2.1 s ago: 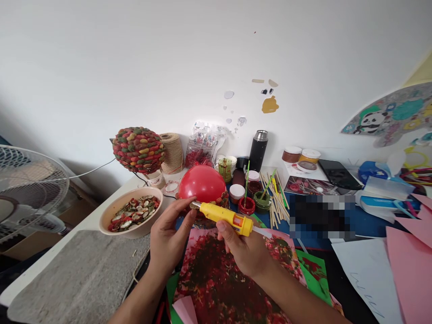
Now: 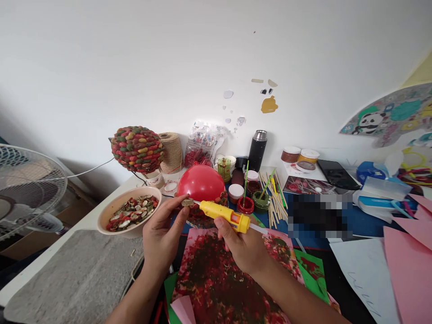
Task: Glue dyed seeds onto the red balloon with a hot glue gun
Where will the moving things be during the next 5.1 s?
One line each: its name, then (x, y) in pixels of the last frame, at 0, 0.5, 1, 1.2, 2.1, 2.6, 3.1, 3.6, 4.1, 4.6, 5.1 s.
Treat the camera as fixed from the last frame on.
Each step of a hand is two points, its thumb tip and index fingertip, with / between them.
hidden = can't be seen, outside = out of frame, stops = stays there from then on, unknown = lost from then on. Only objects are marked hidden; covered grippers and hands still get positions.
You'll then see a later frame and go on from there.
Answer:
yellow hot glue gun: (225, 214) (224, 214) (224, 215) (223, 215) (221, 218) (222, 217) (222, 217) (222, 216) (221, 217) (241, 202) (237, 202)
green dyed seed shell: (188, 202) (186, 202) (186, 202) (185, 201) (186, 202) (186, 202) (186, 202) (186, 202) (184, 201) (98, 198) (155, 201)
left hand: (187, 208)/(187, 197) (188, 206)/(187, 196) (188, 207)/(185, 197) (187, 206)/(184, 197) (189, 207)/(184, 198) (189, 207)/(183, 198) (189, 207)/(184, 198) (188, 207)/(184, 198) (186, 206)/(181, 198) (112, 197)/(108, 197) (162, 206)/(159, 196)
right hand: (217, 216)/(217, 237) (216, 216)/(215, 237) (215, 216)/(213, 236) (214, 216)/(214, 237) (211, 221)/(213, 240) (214, 218)/(214, 239) (214, 219)/(215, 240) (215, 217)/(216, 239) (212, 218)/(213, 234) (235, 203)/(228, 222) (231, 206)/(225, 222)

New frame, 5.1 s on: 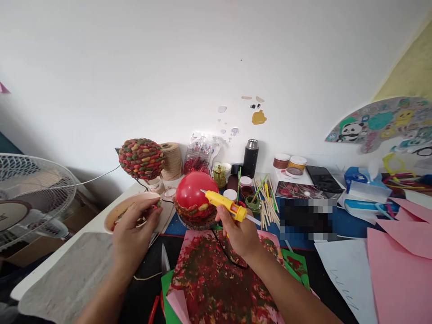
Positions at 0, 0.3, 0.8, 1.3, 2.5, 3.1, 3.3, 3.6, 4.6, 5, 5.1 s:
yellow hot glue gun: (225, 203) (221, 207) (218, 211) (216, 213) (215, 216) (216, 216) (216, 217) (216, 217) (210, 224) (218, 214) (219, 213)
green dyed seed shell: (155, 203) (172, 204) (182, 204) (183, 203) (184, 201) (179, 203) stops
left hand: (161, 207)/(158, 199) (172, 207)/(172, 204) (178, 206)/(183, 205) (180, 207)/(184, 205) (180, 202)/(181, 201) (174, 203)/(177, 202) (176, 202)/(179, 203) (170, 204)/(174, 202) (135, 210)/(132, 217) (150, 208)/(154, 206) (157, 210)/(160, 208)
right hand: (219, 205)/(216, 222) (214, 209)/(214, 225) (210, 213)/(210, 225) (207, 215)/(212, 230) (207, 217)/(210, 232) (208, 218)/(211, 232) (207, 219)/(208, 232) (207, 220)/(209, 232) (201, 227)/(206, 238) (209, 216)/(211, 231) (210, 216)/(211, 230)

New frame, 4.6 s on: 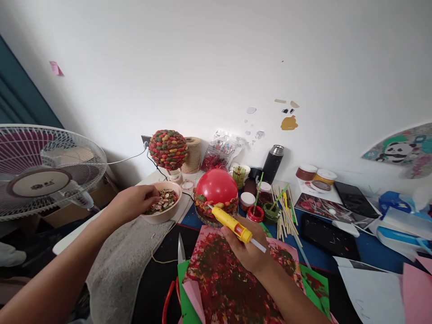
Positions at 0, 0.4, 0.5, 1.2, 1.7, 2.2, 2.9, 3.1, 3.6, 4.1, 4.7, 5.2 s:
yellow hot glue gun: (232, 224) (241, 216) (242, 215) (247, 209) (245, 209) (243, 210) (254, 206) (256, 204) (255, 205) (262, 203) (256, 207) (244, 214)
green dyed seed shell: hidden hidden (180, 198) (232, 210) (234, 215) (232, 216) (240, 231) (239, 230) (242, 238) (247, 257) (215, 199) (213, 199)
left hand: (159, 197)/(155, 202) (176, 197)/(178, 196) (182, 200)/(183, 199) (236, 213)/(228, 207) (238, 218)/(231, 212) (236, 220)/(229, 215) (243, 234)/(246, 211) (242, 233)/(245, 210) (246, 241)/(249, 218) (251, 267)/(254, 221) (217, 201)/(212, 195) (215, 200)/(208, 195)
right hand: (224, 226)/(226, 236) (233, 216)/(230, 230) (234, 216)/(231, 230) (241, 207)/(233, 221) (235, 209)/(229, 214) (233, 210)/(227, 218) (258, 201)/(232, 207) (259, 201)/(232, 206) (256, 203)/(234, 208) (263, 197)/(243, 206) (257, 205)/(235, 218) (240, 214)/(228, 231)

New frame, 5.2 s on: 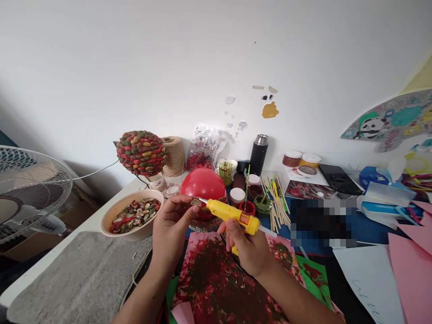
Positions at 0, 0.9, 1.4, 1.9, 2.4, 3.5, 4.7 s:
right hand: (227, 218)/(218, 236) (220, 221)/(221, 244) (220, 220)/(221, 242) (220, 220)/(219, 241) (222, 218)/(219, 239) (222, 218)/(226, 242) (221, 216)/(227, 243)

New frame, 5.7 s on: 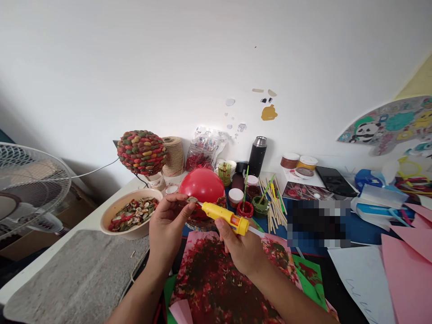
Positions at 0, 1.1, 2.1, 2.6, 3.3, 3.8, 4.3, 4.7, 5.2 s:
yellow hot glue gun: (225, 217) (225, 219) (239, 204) (238, 204) (230, 211) (226, 214) (228, 213) (227, 214) (226, 217)
green dyed seed shell: (192, 200) (192, 200) (141, 202) (198, 205) (203, 204) stops
left hand: (194, 202)/(186, 199) (194, 203)/(187, 199) (147, 203)/(138, 200) (195, 205)/(201, 204) (201, 205)/(203, 205) (200, 204)/(202, 204) (196, 210)/(200, 207) (163, 216)/(170, 219) (133, 198)/(131, 197)
right hand: (217, 217)/(220, 241) (217, 219)/(217, 238) (235, 205)/(224, 219) (233, 205)/(225, 221) (223, 212)/(220, 226) (220, 217)/(219, 231) (220, 215)/(218, 229) (221, 216)/(219, 229) (216, 220)/(218, 232)

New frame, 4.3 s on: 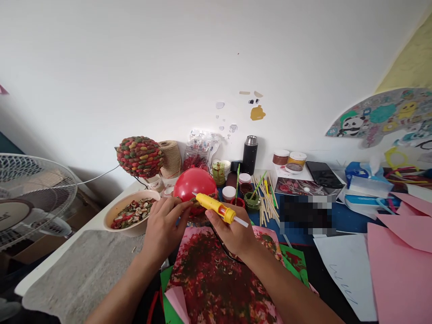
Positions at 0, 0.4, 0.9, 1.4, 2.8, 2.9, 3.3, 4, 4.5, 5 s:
yellow hot glue gun: (215, 207) (215, 208) (214, 211) (209, 220) (203, 225) (204, 224) (213, 211) (224, 201) (220, 203) (225, 199)
small dyed seed shell: hidden hidden hidden hidden hidden hidden (191, 220) (211, 211) (209, 216) (211, 218)
left hand: (188, 207)/(192, 203) (157, 212)/(163, 214) (131, 198)/(130, 197) (149, 205)/(151, 205) (151, 202)/(153, 204) (151, 200)/(150, 203) (188, 219)/(188, 219) (215, 212)/(211, 217) (214, 217)/(214, 216) (212, 220)/(213, 218)
right hand: (207, 209)/(207, 222) (207, 210)/(209, 223) (204, 213)/(208, 225) (200, 221)/(208, 230) (194, 229)/(203, 233) (195, 227)/(203, 233) (205, 214)/(207, 225) (211, 203)/(211, 203) (209, 206)/(207, 208) (217, 199)/(212, 209)

